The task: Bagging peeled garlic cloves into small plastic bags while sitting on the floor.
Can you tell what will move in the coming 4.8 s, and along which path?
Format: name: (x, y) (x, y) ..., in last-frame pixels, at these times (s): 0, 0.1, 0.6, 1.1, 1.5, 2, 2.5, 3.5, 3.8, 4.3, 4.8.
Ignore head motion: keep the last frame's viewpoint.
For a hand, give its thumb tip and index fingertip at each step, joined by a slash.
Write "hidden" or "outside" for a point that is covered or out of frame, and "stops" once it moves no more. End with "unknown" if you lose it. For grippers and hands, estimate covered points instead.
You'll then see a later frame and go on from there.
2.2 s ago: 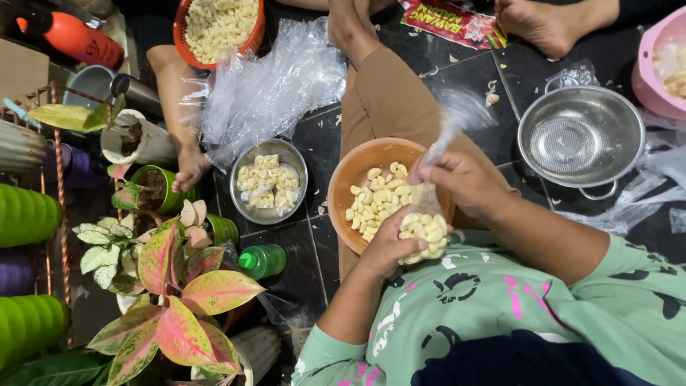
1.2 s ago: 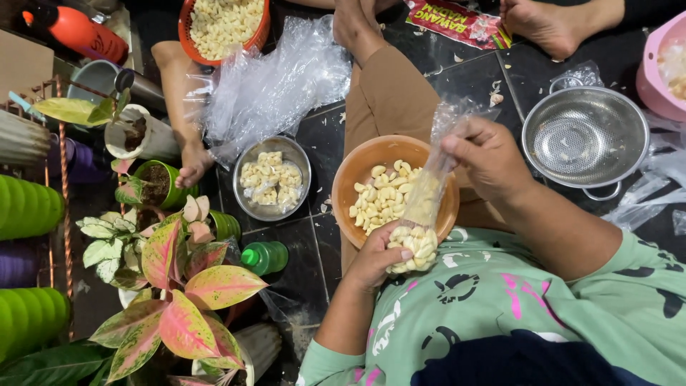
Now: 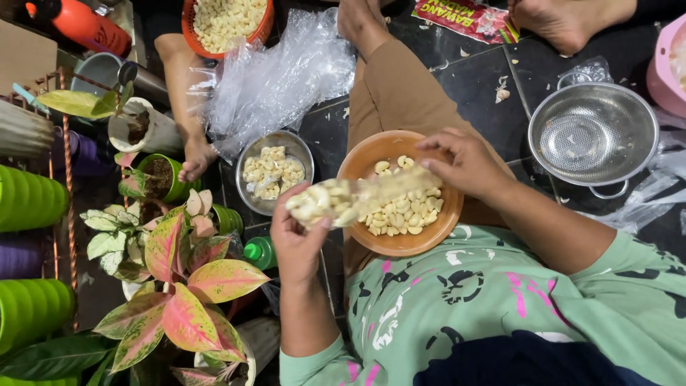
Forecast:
small clear plastic garlic bag: (334, 203) (351, 203) (388, 198) (390, 200) (390, 195) (381, 161) (371, 99) (273, 70) hidden hidden hidden
left hand: (331, 218)/(303, 184) (354, 218)/(329, 179) (397, 211)/(374, 169) (397, 211)/(375, 176) (367, 196)/(364, 195) (345, 194)/(339, 171) (345, 156)/(331, 138) (274, 87)/(268, 82) (236, 95)/(217, 88) (286, 175)/(275, 168) (264, 180)/(265, 186)
right hand: (423, 167)/(420, 150) (416, 172)/(408, 155) (408, 191)/(404, 185) (408, 191)/(410, 191) (408, 185)/(412, 187) (434, 143)/(436, 135) (444, 59)/(435, 60) (413, 122)/(412, 116) (411, 123)/(410, 116) (409, 126)/(408, 119) (412, 150)/(401, 124)

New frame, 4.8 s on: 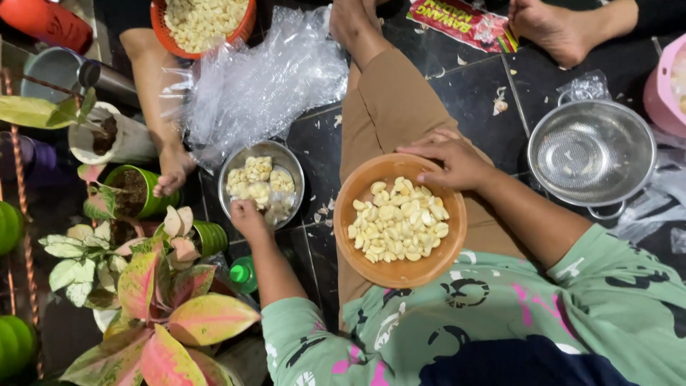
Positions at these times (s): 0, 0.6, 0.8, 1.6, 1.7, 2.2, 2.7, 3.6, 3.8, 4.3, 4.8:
small clear plastic garlic bag: (258, 196) (365, 219) (400, 232) (427, 238) (423, 232) (473, 277) (436, 254) (443, 262) (452, 267) (377, 238) (363, 236)
left hand: (250, 199)/(251, 205) (349, 234)/(340, 211) (380, 234)/(375, 225) (397, 242)/(387, 249) (392, 239)/(384, 245) (460, 263)/(449, 229) (432, 251)/(421, 236) (444, 263)/(428, 255) (449, 274)/(429, 257) (342, 251)/(318, 221) (352, 250)/(342, 208)
right hand: (417, 178)/(403, 148) (426, 233)/(409, 185) (418, 265)/(409, 229) (532, 149)/(539, 160) (534, 166)/(533, 175) (505, 244)/(495, 243) (427, 234)/(420, 189) (423, 237)/(403, 242) (470, 176)/(446, 188) (520, 138)/(505, 136) (429, 209)/(419, 176)

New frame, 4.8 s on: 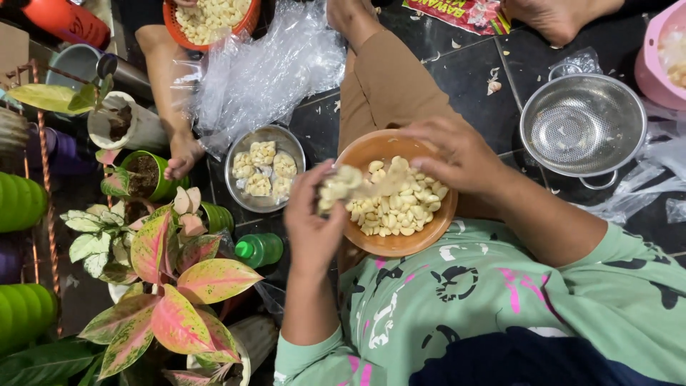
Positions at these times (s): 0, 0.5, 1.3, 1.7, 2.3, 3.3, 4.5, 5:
small clear plastic garlic bag: (348, 186) (382, 193) (391, 179) (386, 178) (416, 115) (444, 126) (427, 129) (409, 135)
left hand: (340, 202)/(329, 160) (381, 207)/(368, 170) (360, 176)/(360, 178) (375, 188)/(364, 181) (434, 228)/(435, 204) (407, 215)/(399, 208) (399, 169)/(400, 177) (380, 158)/(363, 143)
right hand: (410, 164)/(400, 133) (403, 184)/(404, 182) (419, 166)/(418, 163) (407, 179)/(393, 175) (448, 112)/(436, 110) (458, 129)/(448, 126) (442, 130)/(444, 132) (437, 137)/(435, 140)

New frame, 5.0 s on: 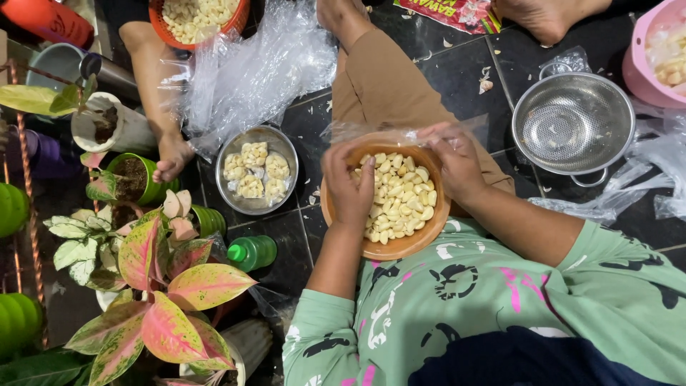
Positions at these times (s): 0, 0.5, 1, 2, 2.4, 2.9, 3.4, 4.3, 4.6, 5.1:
small clear plastic garlic bag: (402, 135) (358, 127) (282, 89) hidden hidden hidden hidden hidden hidden hidden
small clear plastic garlic bag: (277, 166) (277, 166) (277, 166) (277, 166) (277, 166) (265, 157) (280, 175) (401, 186) (394, 195) (396, 188)
left hand: (372, 158)/(356, 143) (333, 147)/(341, 150) (275, 114)/(278, 109) (247, 175)/(246, 171) (289, 172)/(263, 161) (268, 158)/(258, 157) (257, 172)/(277, 165) (397, 200)/(389, 188) (364, 191)/(365, 192) (375, 207)/(356, 174)
right hand: (430, 137)/(428, 139) (418, 177)/(412, 127) (425, 146)/(417, 128) (414, 140)/(409, 131) (413, 139)/(408, 132) (414, 143)/(408, 136) (414, 147)/(410, 138) (393, 200)/(390, 177) (391, 208)/(389, 186) (409, 165)/(393, 162)

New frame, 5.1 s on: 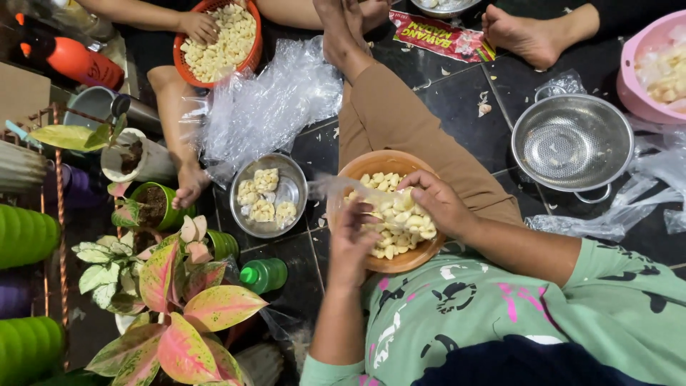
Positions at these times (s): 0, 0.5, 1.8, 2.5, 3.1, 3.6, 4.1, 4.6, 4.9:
small clear plastic garlic bag: (402, 211) (390, 220) (404, 204) (384, 218) (371, 213) (369, 203) (335, 199) (295, 179) (297, 152)
left hand: (382, 232)/(363, 198) (381, 214)/(386, 212) (388, 209)/(385, 192) (370, 214)/(368, 211) (349, 210)/(351, 207) (334, 210)/(335, 192) (320, 177)/(313, 157) (276, 170)/(285, 170) (290, 166)/(289, 167)
right hand: (414, 189)/(399, 186) (405, 207)/(388, 198) (407, 217)/(399, 197) (396, 205)/(389, 201) (385, 203)/(392, 199) (374, 190)/(384, 190) (411, 124)/(406, 95) (386, 227)/(368, 207) (427, 161)/(422, 136)

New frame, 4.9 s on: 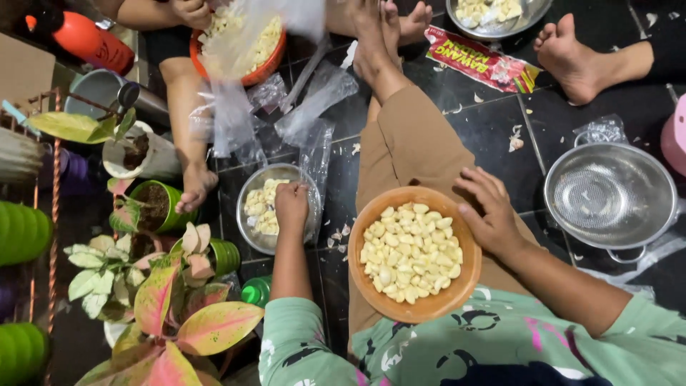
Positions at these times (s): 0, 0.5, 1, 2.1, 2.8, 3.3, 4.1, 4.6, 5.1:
small clear plastic garlic bag: (313, 172) (305, 87) (308, 95) hidden hidden hidden hidden hidden hidden
small clear plastic garlic bag: (272, 190) (272, 190) (272, 190) (281, 193) (372, 234) (435, 248) (429, 245) (422, 281) (428, 285)
left hand: (306, 187)/(304, 187) (290, 96)/(290, 99) (269, 175)/(267, 168) (296, 193)/(286, 183) (358, 239)/(354, 211) (437, 286)/(409, 268) (392, 262)/(386, 253) (402, 266)/(391, 255) (411, 266)/(401, 254)
right hand: (458, 208)/(455, 180) (455, 196)/(451, 180) (449, 198)/(447, 184) (448, 196)/(445, 183) (436, 263)/(428, 204) (437, 253)/(445, 217) (435, 245)/(442, 222) (426, 279)/(418, 267) (434, 275)/(437, 273)

